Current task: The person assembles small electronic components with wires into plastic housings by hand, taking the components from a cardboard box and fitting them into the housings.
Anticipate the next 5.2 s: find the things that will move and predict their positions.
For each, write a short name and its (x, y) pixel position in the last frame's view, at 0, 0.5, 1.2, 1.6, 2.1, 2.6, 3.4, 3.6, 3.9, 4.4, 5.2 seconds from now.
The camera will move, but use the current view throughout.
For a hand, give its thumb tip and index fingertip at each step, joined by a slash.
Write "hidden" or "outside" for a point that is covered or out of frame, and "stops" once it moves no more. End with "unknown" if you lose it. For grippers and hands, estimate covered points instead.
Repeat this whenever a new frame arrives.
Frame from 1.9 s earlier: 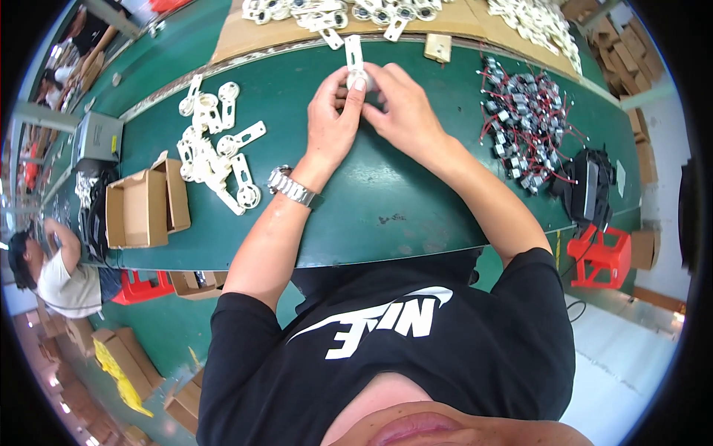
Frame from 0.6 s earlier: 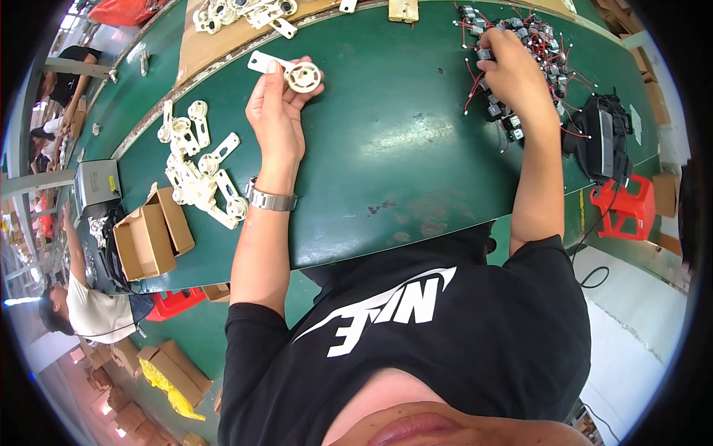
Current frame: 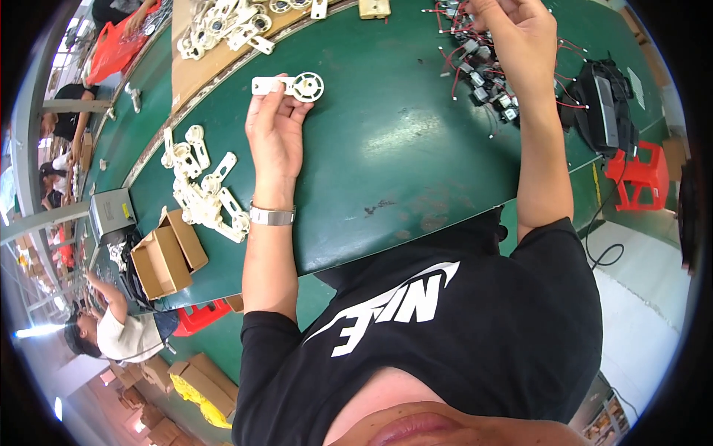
white plastic housing: (289, 86) (301, 82) (306, 81) (299, 81) (321, 87) (328, 87) (342, 88) (340, 86) (343, 86) (337, 82) (341, 79)
small motor with red wires: (472, 7) (376, 54) (367, 62) (367, 60) (356, 82) (365, 88) (367, 90) (362, 82) (368, 83) (359, 88) (364, 80)
left hand: (274, 85)/(282, 75) (287, 86)/(296, 74) (289, 84)/(298, 71) (282, 86)/(293, 73) (317, 92)/(312, 75) (329, 93)/(326, 81) (342, 94)/(336, 77) (340, 92)/(335, 74) (344, 92)/(339, 75) (339, 89)/(342, 78) (338, 86)/(345, 76)
right hand: outside (376, 63)/(369, 42) (366, 76)/(359, 53) (364, 74)/(359, 52) (354, 93)/(357, 76) (364, 104)/(358, 80) (370, 96)/(362, 80) (370, 91)/(362, 75) (375, 89)/(366, 76) (367, 96)/(360, 84) (370, 87)/(367, 75)

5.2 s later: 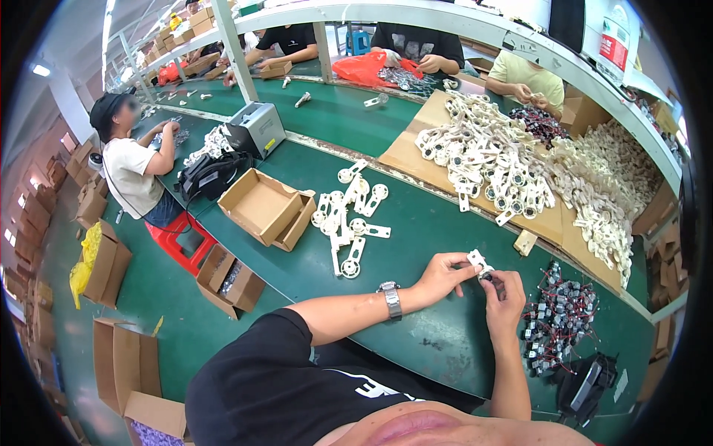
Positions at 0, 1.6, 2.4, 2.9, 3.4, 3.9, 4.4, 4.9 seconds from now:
white plastic housing: (481, 265) (485, 275) (484, 269) (483, 269) (478, 266) (486, 264) (511, 213) hidden
small motor with red wires: (489, 277) (491, 283) (492, 279) (492, 281) (486, 278) (492, 277) (517, 206) hidden
white plastic housing: (375, 200) (375, 200) (375, 200) (375, 200) (375, 200) (375, 200) (382, 194) (391, 189)
left hand: (479, 268)/(483, 266) (482, 277)/(485, 275) (481, 272)/(484, 270) (478, 272)/(478, 273) (474, 266)/(479, 262) (471, 255)/(472, 246) (382, 211)/(374, 199) (390, 203)/(380, 193)
right hand: (487, 282)/(493, 276) (491, 279)/(485, 271) (487, 279)/(486, 269) (482, 284)/(487, 272) (481, 283)/(482, 268) (487, 276)/(485, 267) (510, 203)/(507, 206) (530, 247)/(531, 228)

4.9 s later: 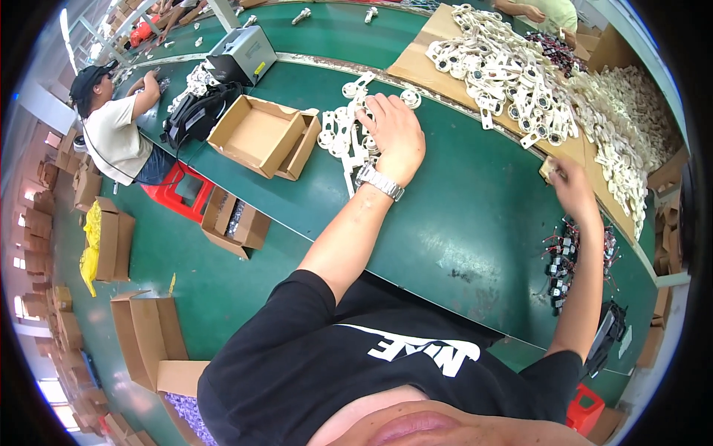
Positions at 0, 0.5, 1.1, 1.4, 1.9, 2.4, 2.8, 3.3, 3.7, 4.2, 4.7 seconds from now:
white plastic housing: (405, 103) (486, 154) (486, 157) (491, 158) (489, 157) (489, 161) (487, 162) (492, 165) (492, 167) (497, 182) (502, 183)
small motor with red wires: hidden hidden hidden hidden hidden (519, 201) (509, 198) (534, 190) (522, 193) (515, 193) (515, 186)
left hand: (405, 118)/(394, 107) (478, 162)/(478, 151) (478, 166)/(478, 158) (482, 166)/(482, 158) (483, 167)/(481, 160) (481, 170)/(485, 158) (478, 168)/(485, 153) (484, 162)/(484, 160) (482, 154)/(485, 161) (492, 178)/(494, 175) (495, 179)/(495, 175)
right hand: (556, 176)/(557, 157) (563, 236)/(563, 221) (569, 231)/(573, 220) (567, 243)/(569, 230) (588, 222)/(589, 215) (518, 197)/(519, 198) (509, 206)/(508, 194) (525, 195)/(536, 184) (515, 199)/(525, 188) (509, 200)/(515, 187) (513, 193)/(518, 183)

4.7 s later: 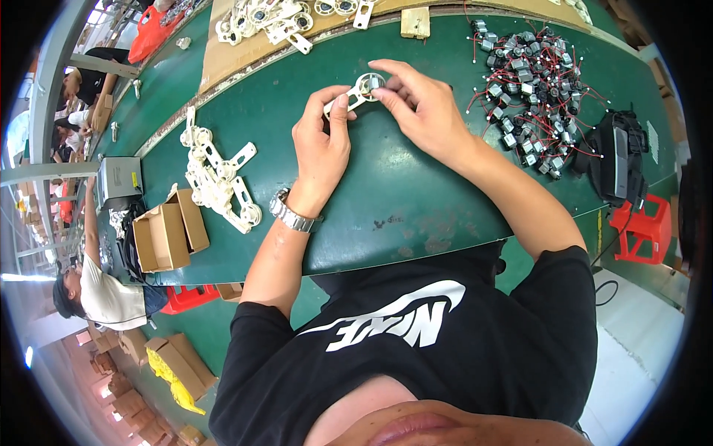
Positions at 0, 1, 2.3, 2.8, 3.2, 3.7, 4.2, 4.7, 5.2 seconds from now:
white plastic housing: (355, 96) (360, 104) (360, 107) (362, 106) (370, 91) (372, 90) (373, 89) (375, 88) (364, 60)
small motor with red wires: (374, 85) (377, 98) (377, 100) (381, 99) (391, 82) (382, 87) (373, 93) (364, 99) (355, 73)
white plastic housing: (237, 161) (237, 161) (237, 161) (237, 161) (237, 161) (240, 150) (321, 97) (343, 106) (336, 100)
left hand: (344, 99)/(347, 91) (348, 106)/(352, 102) (350, 106)/(354, 101) (350, 105)/(357, 101) (330, 95)/(305, 78) (244, 154)/(233, 142) (316, 86)/(313, 68) (336, 96)/(336, 83) (331, 91)/(330, 81)
right hand: (378, 94)/(375, 77) (381, 107)/(370, 88) (374, 105)/(363, 96) (378, 108)/(370, 98) (379, 83)/(372, 78) outside (513, 95)/(496, 86) (516, 101)/(496, 81) (370, 51)/(368, 45)

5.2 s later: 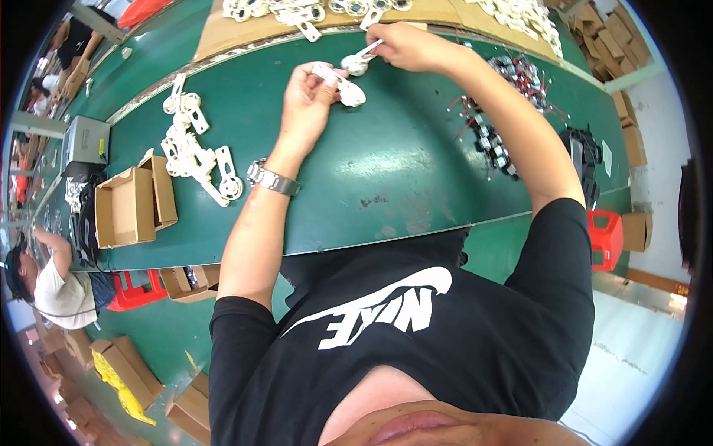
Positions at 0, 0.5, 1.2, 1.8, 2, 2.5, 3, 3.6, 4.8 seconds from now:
white plastic housing: (339, 85) (332, 87) (349, 82) (349, 78) (348, 78) (352, 79) (356, 83) stops
small motor with red wires: hidden hidden (482, 120) (397, 81) (394, 85) (384, 87) (373, 89) (385, 99) (380, 93)
left hand: (333, 77)/(332, 68) (337, 77)/(331, 68) (342, 77)/(332, 54) (337, 77)/(330, 59) (338, 78)/(331, 59) (343, 79)/(336, 60) (348, 85)/(341, 66) (358, 93)/(352, 72) (363, 91)/(355, 69)
right hand: (372, 50)/(370, 44) outside (480, 128)/(479, 113) (391, 88)/(396, 75) (389, 91)/(396, 81) (381, 91)/(381, 81) (372, 93)/(376, 84) (377, 110)/(380, 95) (385, 97)/(385, 89)

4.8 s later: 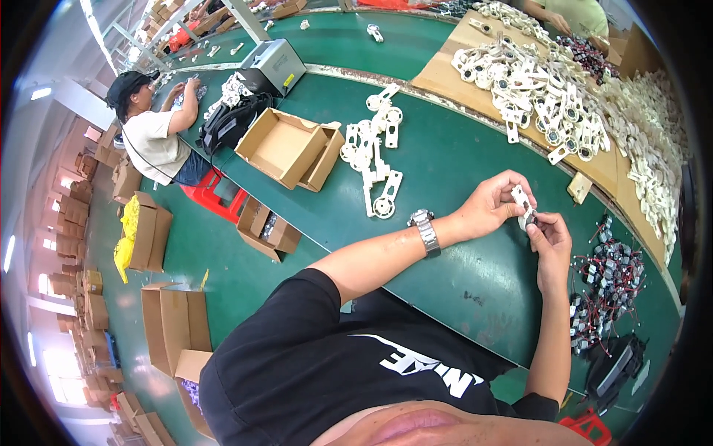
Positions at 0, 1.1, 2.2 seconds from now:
white plastic housing: (524, 207) (543, 205) (528, 210)
small motor with red wires: (531, 221) (555, 222) (540, 222)
left hand: (522, 211)/(528, 191) (528, 214)/(524, 204) (520, 202)/(519, 208)
right hand: (532, 225)/(535, 219) (549, 219)/(547, 207) (534, 222)/(532, 209)

